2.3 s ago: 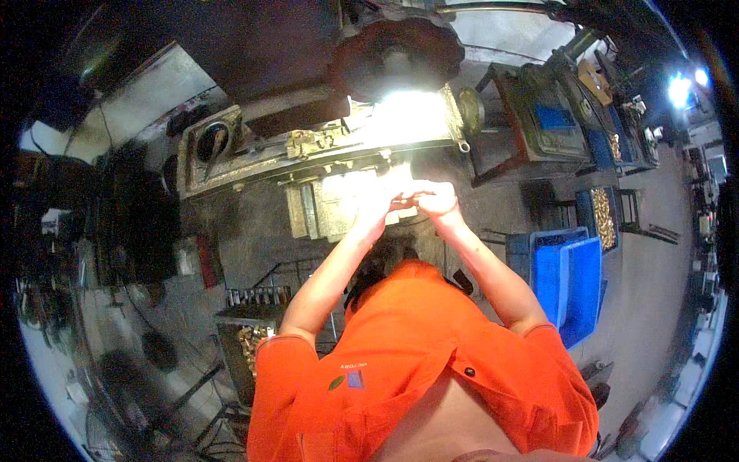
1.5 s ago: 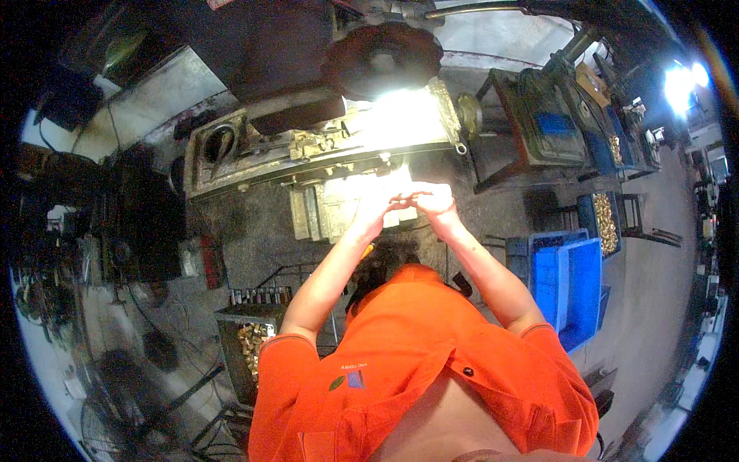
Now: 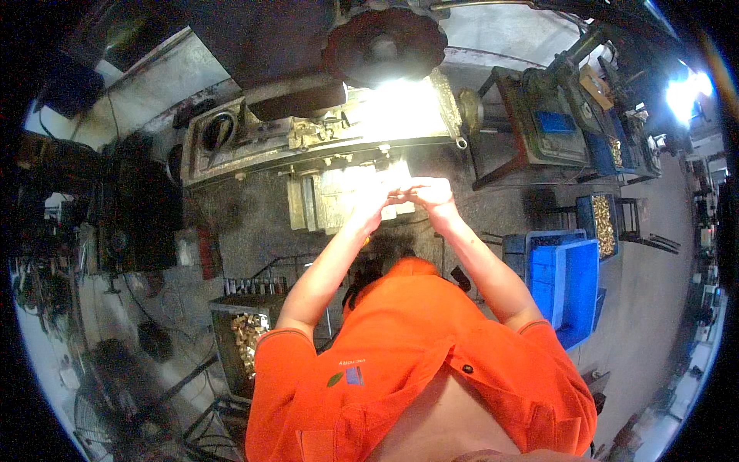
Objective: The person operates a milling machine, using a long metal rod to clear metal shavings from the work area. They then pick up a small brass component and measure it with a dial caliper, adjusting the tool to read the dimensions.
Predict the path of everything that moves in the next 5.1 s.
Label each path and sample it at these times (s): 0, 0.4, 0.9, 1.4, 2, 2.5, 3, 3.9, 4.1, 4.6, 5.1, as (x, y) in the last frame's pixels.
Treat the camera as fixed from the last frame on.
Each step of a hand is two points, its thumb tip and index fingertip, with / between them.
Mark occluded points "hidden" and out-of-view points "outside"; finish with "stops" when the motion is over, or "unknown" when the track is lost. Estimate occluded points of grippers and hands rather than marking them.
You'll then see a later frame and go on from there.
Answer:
dial caliper: hidden hidden hidden hidden hidden hidden (562, 330) (558, 337) (550, 320) (598, 318) (459, 303)
small brass component: (396, 194) (395, 193) (399, 189) (398, 192) (407, 195) (448, 208) (469, 259) (474, 306) (475, 308) (444, 288) (408, 245)
left hand: (398, 178)/(402, 177) (398, 178)/(400, 177) (397, 178)/(401, 174) (394, 179)/(399, 175) (409, 184)/(411, 179) (444, 199)/(449, 194) (474, 246)/(473, 250) (482, 297)/(483, 297) (478, 304)/(482, 297) (441, 278)/(448, 276) (404, 229)/(414, 233)
right hand: (413, 192)/(405, 187) (413, 192)/(403, 186) (411, 189)/(403, 167) (419, 197)/(405, 179) (426, 200)/(416, 194) (451, 226)/(444, 215) (469, 280)/(463, 268) (557, 325)/(557, 317) (548, 313)/(548, 308) (588, 329)/(590, 308) (455, 321)/(445, 305)

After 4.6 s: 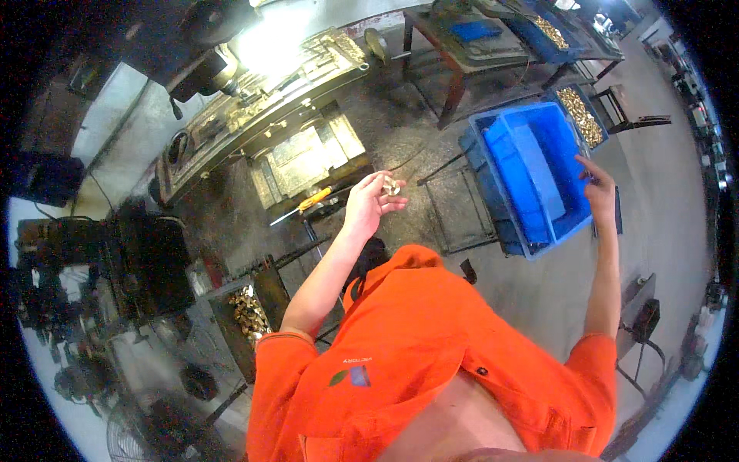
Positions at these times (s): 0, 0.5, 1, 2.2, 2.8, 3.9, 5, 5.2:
dial caliper: (584, 162) (375, 169) (308, 143) (304, 131) (305, 133) (311, 127) (315, 100) (313, 99)
small brass component: (390, 187) (342, 162) (304, 144) (303, 141) (302, 138) (296, 141) (317, 149) (311, 149)
left hand: (380, 175)/(390, 174) (332, 148)/(345, 150) (290, 134)/(304, 132) (289, 135)/(301, 133) (289, 133)/(298, 129) (283, 139)/(294, 135) (309, 134)/(324, 137) (311, 138)/(320, 139)
right hand: (584, 187)/(575, 162) (401, 205)/(384, 192) (346, 175)/(324, 165) (351, 156)/(340, 155) (340, 164)/(341, 159) (350, 162)/(331, 154) (355, 131)/(337, 124) (353, 132)/(333, 124)

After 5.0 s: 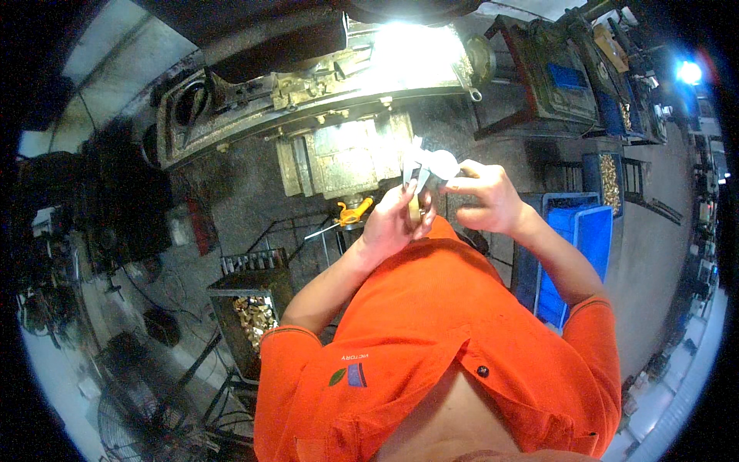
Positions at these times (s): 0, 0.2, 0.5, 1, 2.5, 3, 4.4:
dial caliper: (453, 171) (453, 173) (460, 170) (457, 178) (449, 196) (451, 197) (466, 193)
small brass component: (413, 209) (401, 200) (403, 201) (399, 205) (400, 225) (401, 226) (398, 218)
left hand: (408, 184)/(425, 196) (406, 187)/(414, 188) (402, 185)/(412, 194) (400, 176)/(413, 193) (390, 192)/(419, 223) (389, 186)/(424, 219) (408, 188)/(425, 205)
right hand: (465, 208)/(447, 188) (465, 211)/(444, 190) (469, 211)/(446, 187) (466, 217)/(446, 195) (479, 224)/(476, 214) (468, 234)/(445, 212) (469, 227)/(457, 208)

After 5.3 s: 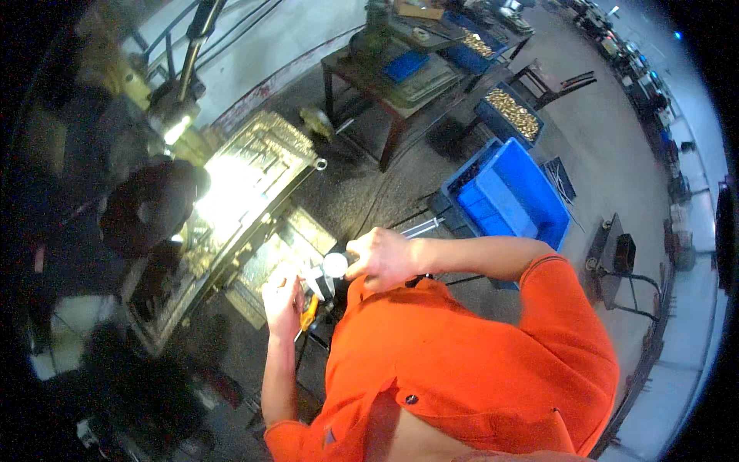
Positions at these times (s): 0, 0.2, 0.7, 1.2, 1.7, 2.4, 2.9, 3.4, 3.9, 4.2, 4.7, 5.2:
dial caliper: (351, 260) (352, 257) (358, 250) (363, 265) (365, 264) (359, 263) (351, 279) (342, 273) (329, 274) (330, 273) (346, 269) (341, 269)
small brass component: (299, 285) (306, 276) (313, 270) (300, 274) (312, 287) (315, 299) (309, 315) (304, 327) (304, 325) (307, 323) (311, 317) (307, 315)
left hand: (294, 276)/(301, 283) (309, 272)/(307, 279) (316, 261)/(310, 270) (305, 254)/(311, 265) (332, 269)/(333, 277) (307, 270)/(332, 269) (299, 285)/(326, 280) (292, 300)/(335, 297) (292, 309)/(325, 306) (299, 310)/(326, 305) (306, 306)/(337, 301) (306, 307)/(332, 302)
right hand: (370, 284)/(354, 276) (371, 283)/(358, 274) (379, 283)/(364, 272) (391, 279)/(371, 277) (391, 278)/(372, 277) (388, 278)/(363, 279) (384, 296)/(359, 297) (376, 295)/(368, 291) (366, 284)/(354, 284) (368, 277)/(351, 279) (379, 279)/(351, 283) (377, 278)/(338, 286)

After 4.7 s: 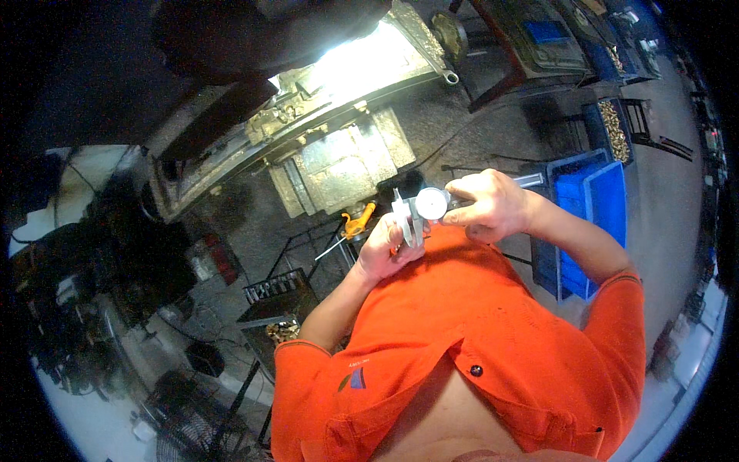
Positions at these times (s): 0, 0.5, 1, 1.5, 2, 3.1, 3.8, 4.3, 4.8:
dial caliper: (447, 201) (442, 198) (456, 180) (462, 184) (457, 170) (454, 198) (452, 209) (452, 202) (442, 198)
small brass component: (400, 243) (395, 238) (342, 190) (340, 188) stops
left hand: (392, 225)/(423, 232) (391, 225)/(417, 230) (355, 190)/(351, 188) (344, 186)/(343, 172) (407, 169)/(434, 177) (395, 172)/(400, 164) (420, 200)/(424, 184) (372, 154)/(378, 139) (403, 191)/(409, 176)
right hand: (475, 228)/(448, 219) (474, 226)/(434, 216) (471, 213)/(452, 198) (469, 218)/(456, 202) (474, 215)/(443, 188) (469, 234)/(446, 215) (472, 239)/(454, 227) (474, 234)/(454, 223) (463, 229)/(443, 218)

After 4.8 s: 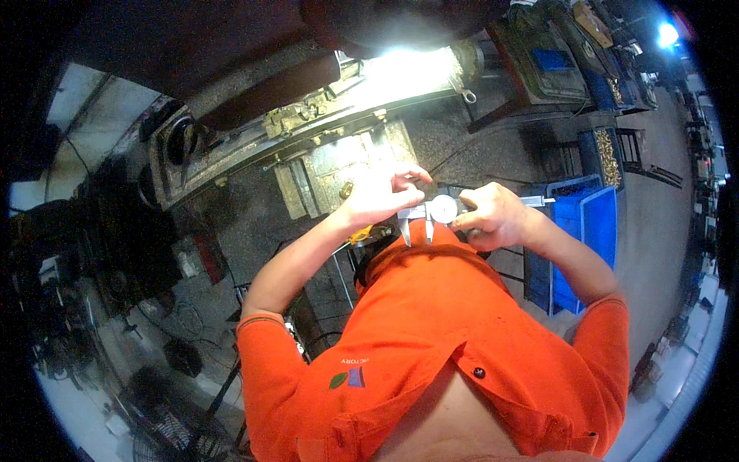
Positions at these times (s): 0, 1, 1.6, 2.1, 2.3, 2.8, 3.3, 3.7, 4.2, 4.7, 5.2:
left hand: (422, 198)/(428, 184) (408, 187)/(405, 177) (421, 196)/(420, 187) (407, 173)/(404, 164) (419, 193)/(420, 173) (395, 186)/(405, 181) (389, 187)/(435, 193) (387, 188)/(435, 192) (393, 196)/(434, 197) (403, 198)/(431, 197) (403, 200)/(429, 200)

